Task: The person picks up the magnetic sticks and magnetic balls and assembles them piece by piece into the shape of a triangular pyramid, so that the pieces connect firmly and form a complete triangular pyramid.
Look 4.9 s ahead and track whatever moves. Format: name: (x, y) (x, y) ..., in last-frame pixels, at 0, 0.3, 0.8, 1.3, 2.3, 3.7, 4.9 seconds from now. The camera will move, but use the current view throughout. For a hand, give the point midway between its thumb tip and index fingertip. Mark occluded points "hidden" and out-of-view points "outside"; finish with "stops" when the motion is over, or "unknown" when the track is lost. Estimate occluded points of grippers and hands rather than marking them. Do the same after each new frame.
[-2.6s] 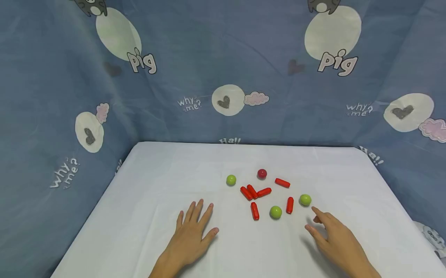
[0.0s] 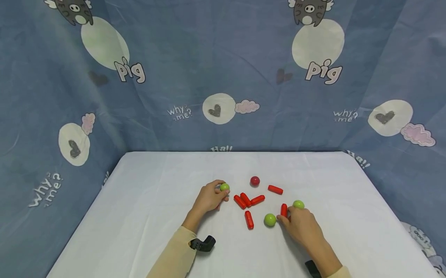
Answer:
green magnetic ball: (224, 188) (225, 188) (224, 189) (224, 188) (224, 188) (219, 192) (210, 209)
red magnetic stick: (284, 211) (284, 211) (284, 211) (285, 210) (282, 208) (280, 204) (268, 210)
left hand: (221, 186) (221, 186) (221, 186) (221, 186) (220, 186) (215, 189) (207, 206)
right hand: (276, 220) (275, 222) (276, 222) (277, 216) (278, 214) (278, 206) (265, 212)

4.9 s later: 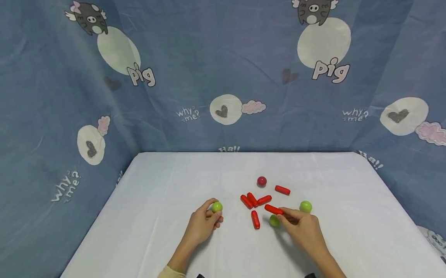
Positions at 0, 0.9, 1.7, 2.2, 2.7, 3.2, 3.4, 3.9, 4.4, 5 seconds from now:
green magnetic ball: (217, 208) (230, 213) (237, 218) (238, 218) (240, 220) (240, 220) (240, 220) (240, 220) (240, 220) (248, 226)
red magnetic stick: (274, 210) (264, 217) (259, 221) (257, 223) (256, 225) (256, 226) (256, 225) (256, 226) (256, 225) (265, 231)
left hand: (214, 205) (228, 211) (235, 216) (236, 217) (237, 218) (237, 217) (237, 217) (237, 217) (237, 218) (246, 224)
right hand: (271, 212) (262, 219) (255, 224) (254, 227) stops

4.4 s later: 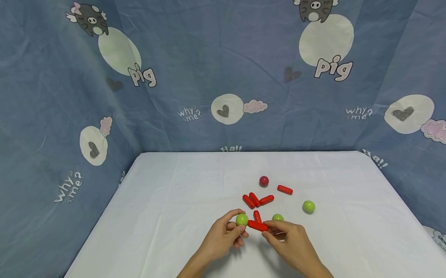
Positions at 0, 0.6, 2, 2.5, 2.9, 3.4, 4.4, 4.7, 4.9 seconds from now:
green magnetic ball: (242, 220) (250, 226) (275, 230) (276, 230) (276, 230) (278, 227) (275, 229) stops
red magnetic stick: (258, 225) (267, 231) hidden hidden hidden hidden hidden hidden hidden
red magnetic stick: (257, 217) (257, 217) (257, 217) (259, 219) (261, 221) (260, 221) (251, 224) (252, 227) (254, 228)
left hand: (239, 218) (248, 224) (250, 212) (250, 212) (251, 215) (249, 216) (240, 221) (242, 223) (243, 225)
right hand: (255, 230) (253, 228) (266, 228) stops

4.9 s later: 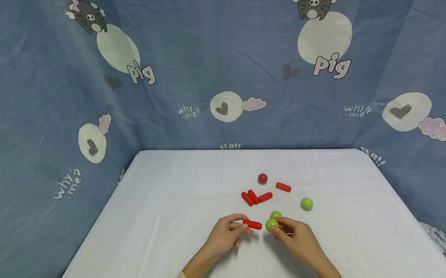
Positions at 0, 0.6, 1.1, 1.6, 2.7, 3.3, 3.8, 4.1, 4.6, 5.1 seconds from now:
green magnetic ball: (272, 225) (271, 227) (271, 227) (270, 229) (272, 227) (273, 225) (276, 227) (280, 226) (293, 221) (301, 218)
red magnetic stick: hidden hidden hidden (282, 247) (275, 246) (271, 243) (273, 245) (275, 243) (287, 237) (294, 232)
red magnetic stick: (252, 224) (255, 225) (255, 225) (255, 226) (256, 224) (257, 226) (260, 227) (264, 224) (277, 218) (285, 213)
left hand: (242, 222) (244, 223) (245, 223) (244, 222) (246, 222) (248, 224) (249, 225) (251, 224) (258, 215) (267, 211)
right hand: (264, 224) (263, 225) (263, 225) (262, 227) (263, 225) (262, 222) (264, 225) (268, 223) (281, 218) (289, 214)

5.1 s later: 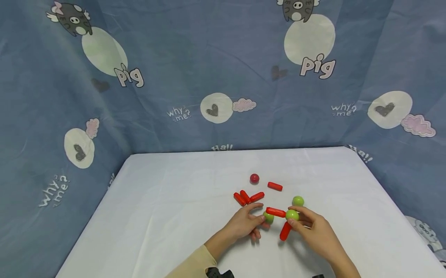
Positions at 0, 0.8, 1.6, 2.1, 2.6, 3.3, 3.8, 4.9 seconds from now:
green magnetic ball: (292, 216) (294, 216) (293, 217) (291, 217) (289, 218) (284, 222) (280, 224) (277, 226)
red magnetic stick: (285, 231) (286, 231) (286, 231) (284, 232) (283, 233) (278, 237) (275, 240) (272, 242)
red magnetic stick: (276, 212) (277, 212) (277, 212) (275, 213) (273, 214) (267, 219) (264, 221) (261, 223)
green magnetic ball: (268, 218) (269, 216) (267, 215) (257, 215) (244, 217) (241, 220) stops
left hand: (259, 211) (265, 212) (263, 214) (253, 213) (240, 215) (238, 218) stops
right hand: (280, 213) (281, 212) (281, 213) (279, 214) (277, 215) (272, 220) (268, 222) (265, 224)

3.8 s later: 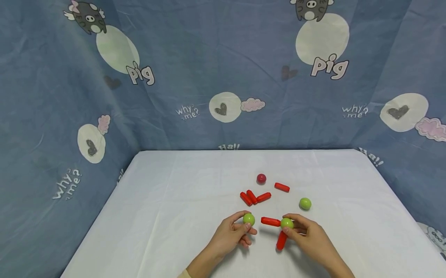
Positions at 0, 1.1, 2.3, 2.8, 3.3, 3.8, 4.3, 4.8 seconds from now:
green magnetic ball: (287, 225) (284, 227) (283, 231) (284, 235) (288, 236) stops
red magnetic stick: (282, 241) (278, 243) (273, 244) (273, 247) (275, 246) stops
green magnetic ball: (249, 219) (250, 220) (252, 220) (255, 219) (260, 217) stops
left hand: (245, 217) (247, 218) (249, 218) (251, 216) (256, 214) (248, 207) (236, 190) (237, 191)
right hand: (275, 223) (271, 224) (270, 229) (267, 232) (268, 231) stops

